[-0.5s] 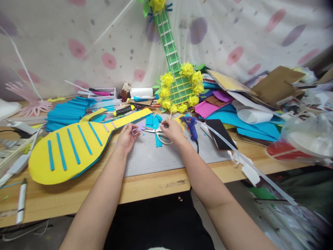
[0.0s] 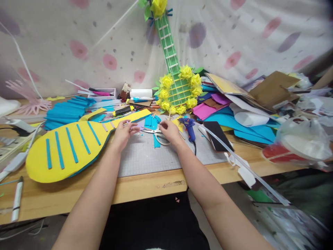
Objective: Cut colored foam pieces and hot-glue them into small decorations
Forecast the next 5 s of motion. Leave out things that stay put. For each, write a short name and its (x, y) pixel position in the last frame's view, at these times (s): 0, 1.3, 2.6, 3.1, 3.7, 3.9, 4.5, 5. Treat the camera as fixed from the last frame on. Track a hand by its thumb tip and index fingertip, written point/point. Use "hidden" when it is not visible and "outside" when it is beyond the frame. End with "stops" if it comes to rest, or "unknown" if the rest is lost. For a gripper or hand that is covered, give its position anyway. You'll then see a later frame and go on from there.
lilac foam piece: (139, 127) (139, 127) (139, 127) (135, 134) (141, 135) (145, 136) (142, 134) (144, 127)
small purple foam strips: (132, 130) hidden (115, 144) stops
short thin wooden stick: hidden hidden (113, 124) (100, 124) (133, 132) (140, 134) stops
left hand: (132, 122)/(130, 121) (129, 135)/(126, 131) (113, 121)/(113, 120) (95, 122)/(99, 120) (131, 125)/(130, 127) (141, 131)/(139, 132) (137, 128)/(135, 129) (142, 130)/(139, 131)
right hand: (161, 126)/(159, 126) (157, 130)/(157, 128) (137, 130)/(135, 129) (136, 133)/(136, 130) (142, 127)/(146, 125) (144, 132)/(145, 130) (147, 131)/(149, 130) (149, 126)/(151, 127)

